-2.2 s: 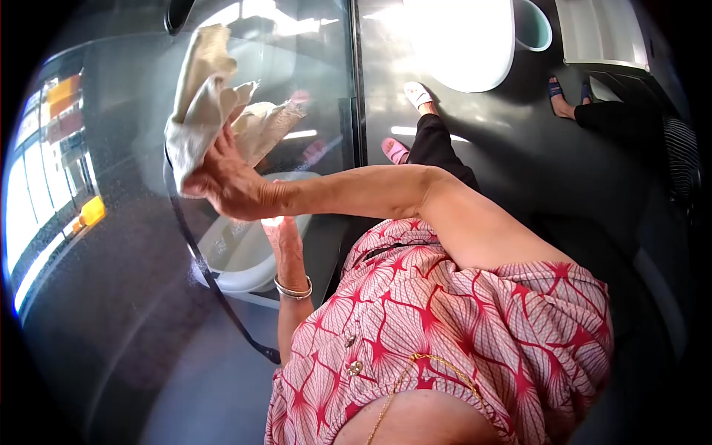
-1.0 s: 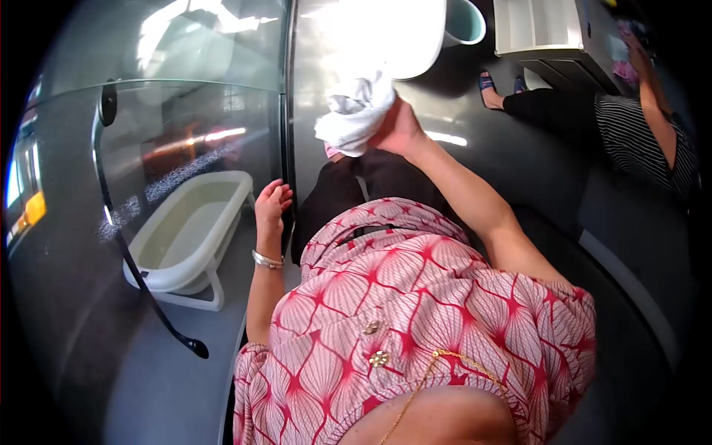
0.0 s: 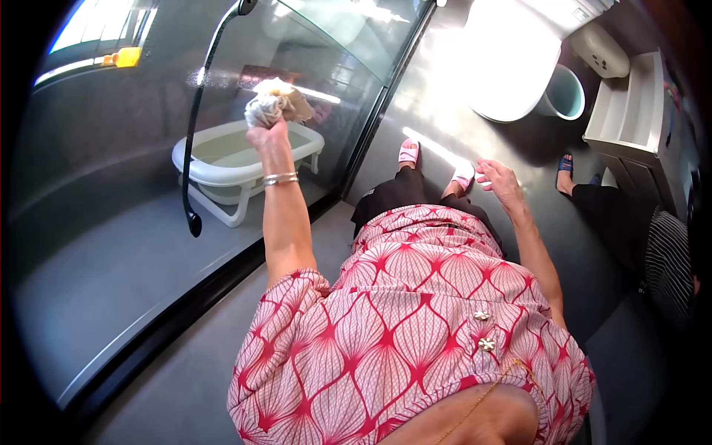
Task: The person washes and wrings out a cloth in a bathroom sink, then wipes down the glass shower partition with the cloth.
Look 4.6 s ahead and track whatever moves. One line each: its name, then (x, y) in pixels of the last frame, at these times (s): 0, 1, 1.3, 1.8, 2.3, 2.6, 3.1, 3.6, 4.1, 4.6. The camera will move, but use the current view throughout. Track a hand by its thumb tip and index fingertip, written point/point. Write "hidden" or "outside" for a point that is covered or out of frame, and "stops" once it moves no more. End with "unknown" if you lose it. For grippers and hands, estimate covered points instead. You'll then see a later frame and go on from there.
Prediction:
white cloth: (270, 103) (129, 150) (37, 281) (45, 306) (228, 53) hidden (521, 99) (659, 155) hidden hidden
left hand: (250, 113)/(252, 117) (103, 210)/(100, 175) unknown
right hand: (485, 163)/(480, 162) (512, 151)/(505, 148) (504, 154)/(497, 149) (507, 165)/(499, 163) (518, 180)/(512, 177) (519, 139)/(513, 141) (563, 182)/(557, 180) (607, 203)/(601, 197) (649, 179)/(646, 176) (668, 192)/(663, 182)

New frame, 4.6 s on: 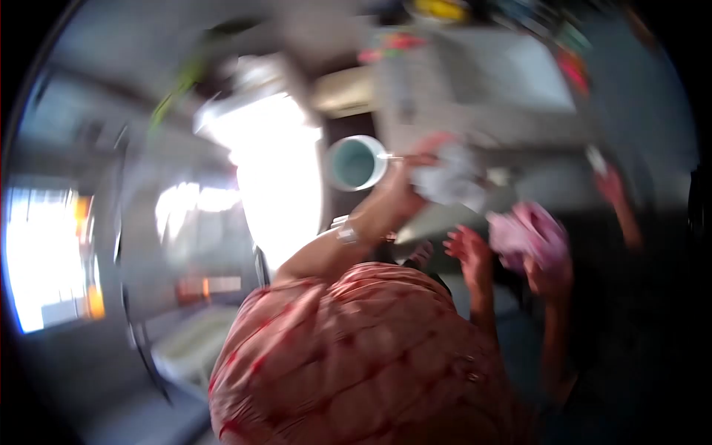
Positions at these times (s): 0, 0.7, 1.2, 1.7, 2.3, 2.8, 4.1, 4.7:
white cloth: (451, 178) (325, 261) (377, 155) (489, 60) (512, 26) (510, 31) (504, 30) (488, 25)
left hand: (432, 168)/(447, 145) (311, 263)/(313, 231) (359, 146)/(359, 126) (464, 40)/(476, 37) (501, 15)/(508, 16) (504, 27)/(496, 17) (494, 21)/(507, 25) (488, 22)/(491, 23)
right hand: (470, 235)/(461, 227) (388, 222)/(379, 223) (429, 85)/(416, 82) outside outside (517, 23)/(512, 28) (507, 18)/(504, 22) (490, 21)/(492, 20)

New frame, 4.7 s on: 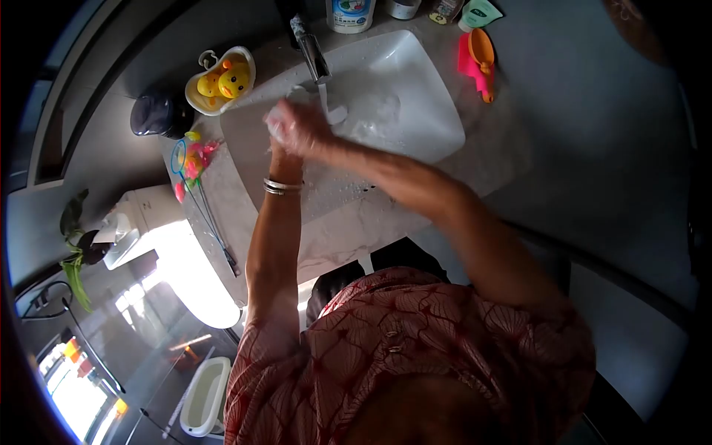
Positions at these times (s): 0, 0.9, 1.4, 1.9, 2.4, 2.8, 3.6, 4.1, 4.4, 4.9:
white cloth: (285, 115) (273, 123) (301, 106) (288, 113) (316, 93) (328, 102) (354, 169) (372, 118) (369, 124) (371, 129)
faucet lever handle: (287, 10) (287, 10) (287, 10) (287, 10) (287, 10) outside hidden hidden hidden hidden
left hand: (285, 105)/(295, 95) (288, 107)/(296, 98) (269, 100)/(292, 95) (322, 115)/(325, 109) (297, 85)/(306, 92) outside (349, 114)/(368, 127) (335, 107)/(373, 101) (367, 124)/(396, 105) (381, 131)/(395, 139)
right hand: (281, 111)/(289, 101) (272, 116)/(281, 105) (291, 73)/(305, 70) (287, 113)/(291, 99) (310, 65)/(309, 68) (321, 76)/(318, 75) (345, 182)/(342, 164) (381, 99)/(355, 101) (406, 96)/(358, 85) (353, 102)/(350, 99)

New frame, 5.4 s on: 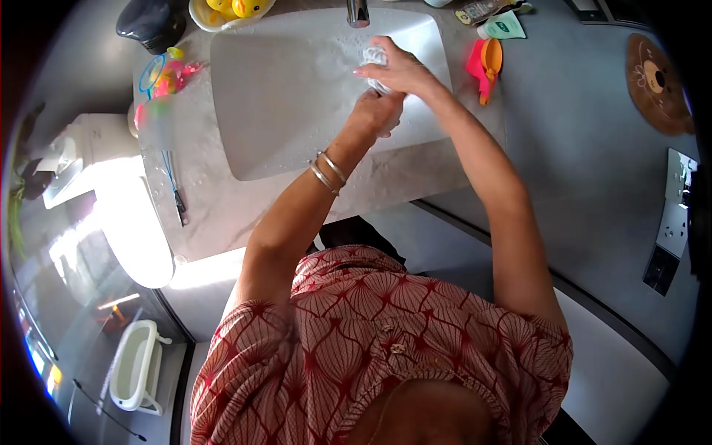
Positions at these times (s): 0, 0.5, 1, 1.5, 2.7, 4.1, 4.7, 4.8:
white cloth: (378, 76) (361, 78) (334, 52) (336, 71) (336, 41) (338, 39) (342, 46) (301, 46)
left hand: (404, 94)/(401, 104) (349, 60)/(386, 70) (349, 58)/(351, 58) (354, 67)/(350, 73) (329, 25)/(338, 16) (327, 24)/(338, 24) (324, 27)/(338, 25) (302, 32)/(316, 33)
right hand: (368, 62)/(377, 42) (401, 25)/(369, 24) outside outside (379, 42)/(366, 38) (308, 19)/(320, 23) (333, 20)/(338, 16) (300, 52)/(312, 40)

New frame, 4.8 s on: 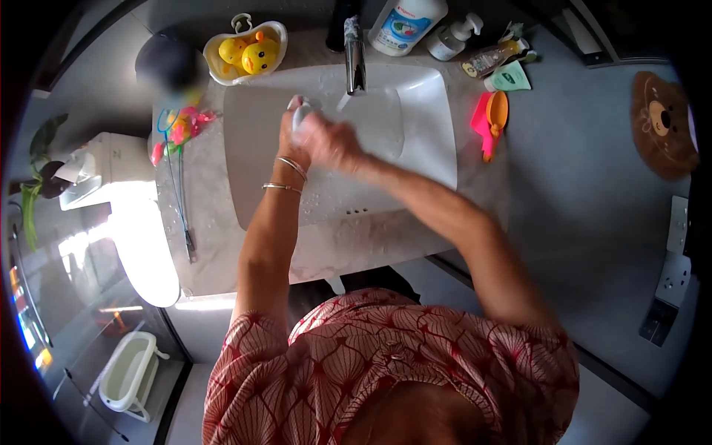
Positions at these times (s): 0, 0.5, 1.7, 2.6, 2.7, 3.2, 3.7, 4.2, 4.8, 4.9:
white cloth: (303, 119) (314, 120) (308, 136) (300, 134) (299, 131) (305, 119) (305, 136) (307, 121) (302, 133) (307, 122)
left hand: (305, 101)/(317, 103) (317, 112)/(327, 114) (318, 129)/(328, 117) (286, 107)/(312, 108) (291, 111)/(316, 110) (305, 108)/(318, 102) (295, 99)/(324, 102) (315, 117)/(327, 106) (302, 113)/(321, 113) (310, 110)/(323, 104)
right hand: (300, 129)/(311, 116) (300, 131)/(309, 121) (302, 131)/(315, 117) (287, 166)/(296, 144) (271, 170)/(278, 150) (282, 132)/(288, 117) (308, 126)/(316, 115) (291, 131)/(304, 119) (282, 151)/(293, 133) (297, 116)/(310, 105)

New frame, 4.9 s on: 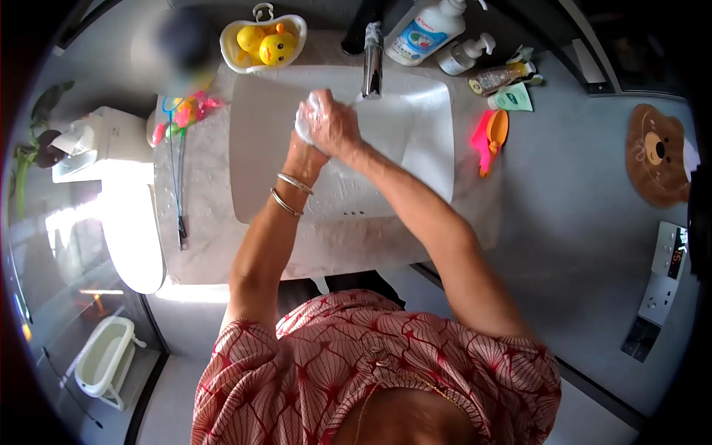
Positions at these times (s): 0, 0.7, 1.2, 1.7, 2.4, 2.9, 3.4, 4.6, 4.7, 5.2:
white cloth: (309, 118) (337, 109) (343, 109) (341, 98) (359, 111) (409, 120) (380, 144) (385, 144) (378, 138) (396, 158)
left hand: (313, 107)/(326, 103) (292, 99)/(315, 96) (334, 109)/(341, 101) (337, 96)/(329, 92) (422, 8)/outside (356, 110)/(381, 136) (363, 126)/(384, 134) (402, 152)/(406, 164) (396, 147)/(399, 161) (387, 141)/(422, 161)
right hand: (301, 110)/(315, 101) (350, 81)/(359, 78) (324, 91)/(334, 86) (354, 68)/(350, 75) (385, 74)/(371, 80) (436, 93)/(413, 89) (404, 97)/(387, 112) (368, 116)/(368, 112) (362, 117)/(364, 107) (430, 124)/(395, 110)

